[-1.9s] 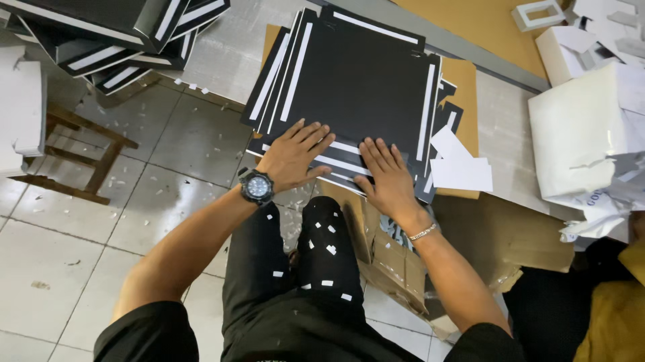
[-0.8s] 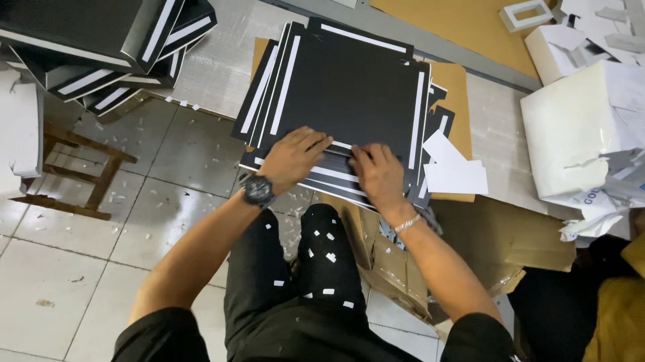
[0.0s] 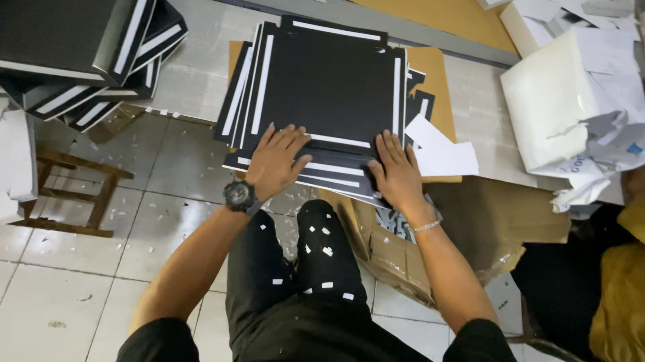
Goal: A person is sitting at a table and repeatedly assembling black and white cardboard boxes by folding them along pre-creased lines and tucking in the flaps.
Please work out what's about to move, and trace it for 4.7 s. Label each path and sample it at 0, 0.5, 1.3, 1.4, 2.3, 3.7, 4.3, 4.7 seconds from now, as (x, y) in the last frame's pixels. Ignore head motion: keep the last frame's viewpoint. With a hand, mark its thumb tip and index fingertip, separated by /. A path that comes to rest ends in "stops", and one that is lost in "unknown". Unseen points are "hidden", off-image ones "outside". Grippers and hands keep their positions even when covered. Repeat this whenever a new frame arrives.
black cardboard box blank with white tape strips: (330, 88) (344, 103) (334, 111) (338, 107) (339, 92) (338, 90) (346, 86) (344, 84)
left hand: (312, 157)/(311, 134) (326, 120)/(348, 122) (285, 168)/(293, 155) (290, 165)/(295, 148) (317, 133)/(324, 114) (310, 143)/(306, 129) (309, 119)/(307, 121) (311, 127)/(312, 128)
right hand: (371, 162)/(378, 138) (497, 99)/(483, 107) (360, 179)/(352, 157) (361, 176)/(355, 157) (366, 132)/(369, 107) (343, 145)/(346, 133) (362, 136)/(363, 126) (362, 133)/(365, 132)

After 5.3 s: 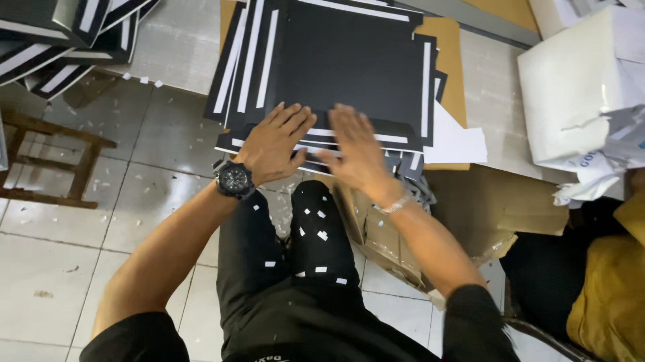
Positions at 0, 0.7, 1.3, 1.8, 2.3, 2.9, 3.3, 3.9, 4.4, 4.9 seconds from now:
black cardboard box blank with white tape strips: (348, 68) (349, 69) (352, 75) (350, 74) (348, 76) (355, 77) (353, 86) (331, 87) (356, 90) (352, 87)
left hand: (308, 149)/(316, 117) (316, 147)/(318, 116) (308, 105)/(318, 91) (319, 143)/(318, 112) (314, 132)/(317, 112) (287, 108)/(273, 94) (279, 131)/(257, 113) (323, 145)/(302, 128) (287, 113)/(275, 89) (310, 158)/(317, 145)
right hand: (311, 154)/(330, 114) (387, 143)/(404, 114) (359, 117)/(360, 104) (337, 157)/(356, 120) (324, 139)/(340, 107) (409, 136)/(422, 126) (416, 146)/(432, 142) (314, 224)/(330, 192) (399, 168)/(384, 143) (376, 157)/(366, 147)

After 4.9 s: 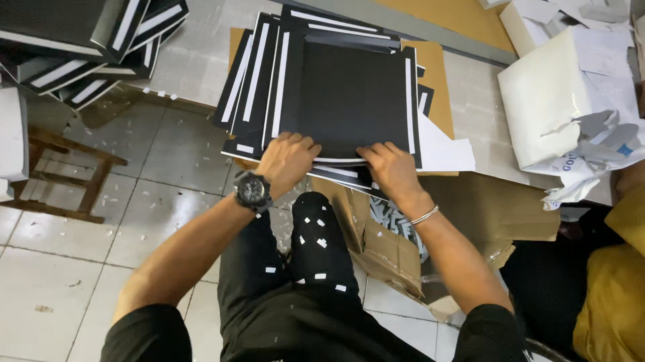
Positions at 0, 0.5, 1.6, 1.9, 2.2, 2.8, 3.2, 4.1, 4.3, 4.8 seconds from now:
black cardboard box blank with white tape strips: (347, 99) (354, 80) (352, 87) (351, 79) (352, 76) (349, 78) (350, 84) (356, 88) (355, 86) (339, 77)
left hand: (309, 163)/(315, 151) (320, 119)/(326, 101) (323, 134)/(329, 105) (325, 130)/(326, 119) (323, 125)/(332, 115) (321, 128)/(325, 128) (314, 147)/(329, 130) (318, 155)/(334, 135) (329, 157)/(334, 135) (310, 125)/(318, 118)
right hand: (370, 163)/(360, 153) (362, 137)/(377, 91) (365, 138)/(370, 110) (352, 138)/(357, 130) (353, 133)/(358, 129) (363, 133)/(369, 135) (350, 168)/(361, 136) (385, 158)/(391, 134) (385, 153)/(392, 135) (358, 135)/(359, 126)

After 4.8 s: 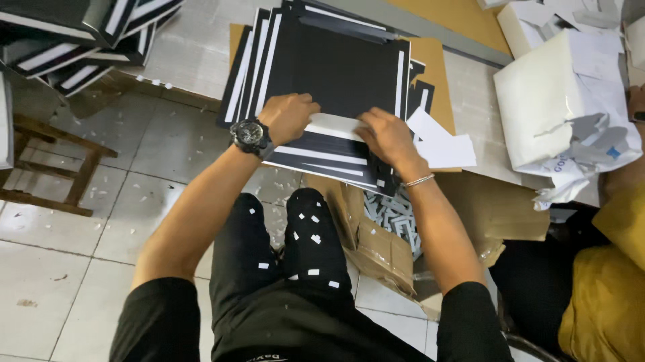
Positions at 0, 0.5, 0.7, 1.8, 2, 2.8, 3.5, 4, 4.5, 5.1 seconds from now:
black cardboard box blank with white tape strips: (337, 72) (335, 71) (335, 71) (329, 79) (331, 75) (334, 78) (336, 107) (337, 96) (343, 85) (343, 83)
left hand: (306, 121)/(315, 114) (313, 117)/(315, 116) (311, 118)/(316, 114) (306, 146)/(314, 122) (301, 142)/(313, 121) (338, 134)/(346, 119) (281, 110)/(273, 65) (295, 140)/(291, 146) (312, 123)/(318, 102) (312, 121)/(316, 99)
right hand: (355, 132)/(356, 123) (358, 125)/(359, 120) (355, 124)/(355, 114) (303, 147)/(313, 121) (301, 147)/(313, 116) (412, 126)/(409, 108) (379, 164)/(380, 148) (374, 153)/(371, 149) (364, 126)/(374, 90) (336, 154)/(348, 124)

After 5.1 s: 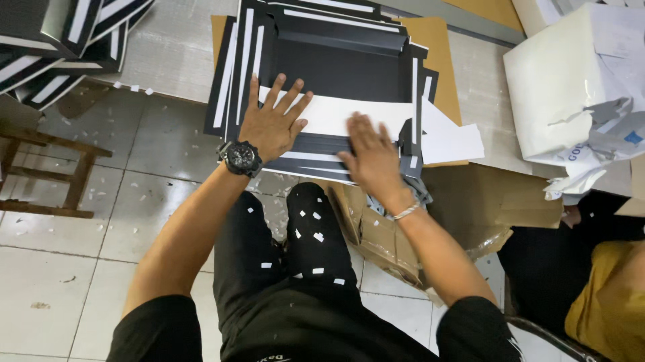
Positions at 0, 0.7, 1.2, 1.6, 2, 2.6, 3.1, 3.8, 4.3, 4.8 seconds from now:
black cardboard box blank with white tape strips: (338, 76) (336, 76) (333, 69) (336, 64) (336, 63) (335, 62) (338, 72) stops
left hand: (306, 120)/(310, 95) (308, 131)/(298, 107) (294, 123)/(298, 126) (296, 100)/(299, 96) (295, 108)/(298, 102) (293, 107)/(298, 106) (294, 120)/(308, 113) (287, 135)/(305, 113) stops
right hand: (334, 154)/(346, 121) (333, 129)/(334, 107) (333, 128)/(339, 120) (353, 116)/(355, 103) (354, 115)/(354, 106) (375, 116)/(373, 107) (373, 127)/(365, 117) (301, 141)/(314, 109) (372, 144)/(388, 115) (306, 147)/(330, 111)

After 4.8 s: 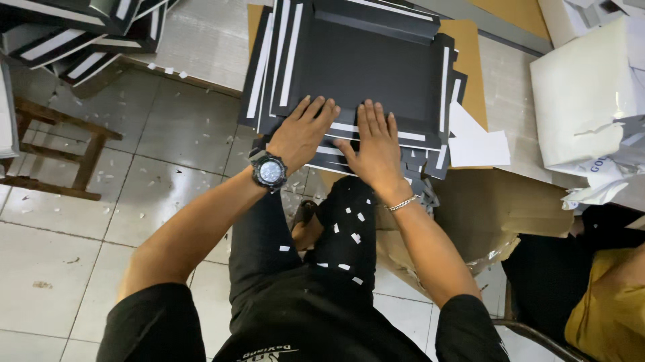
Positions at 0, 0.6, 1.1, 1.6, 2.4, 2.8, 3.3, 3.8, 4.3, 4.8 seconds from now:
black cardboard box blank with white tape strips: (369, 70) (374, 71) (373, 69) (374, 71) (374, 73) (372, 86) (369, 93) (338, 98) (289, 153) (263, 228)
left hand: (318, 127)/(339, 109) (337, 105)/(345, 93) (331, 99)/(339, 94) (346, 137)/(345, 104) (339, 126)/(344, 108) (305, 120)/(285, 111) (298, 136)/(288, 136) (350, 188)/(362, 151) (335, 187)/(334, 176) (265, 221)/(266, 188)
right hand: (335, 142)/(361, 108) (380, 117)/(384, 108) (376, 113)/(378, 108) (362, 145)/(380, 114) (417, 130)/(427, 110) (438, 147)/(446, 141) (424, 164)/(426, 165) (385, 176)/(388, 177) (405, 177)/(407, 173) (293, 191)/(290, 189)

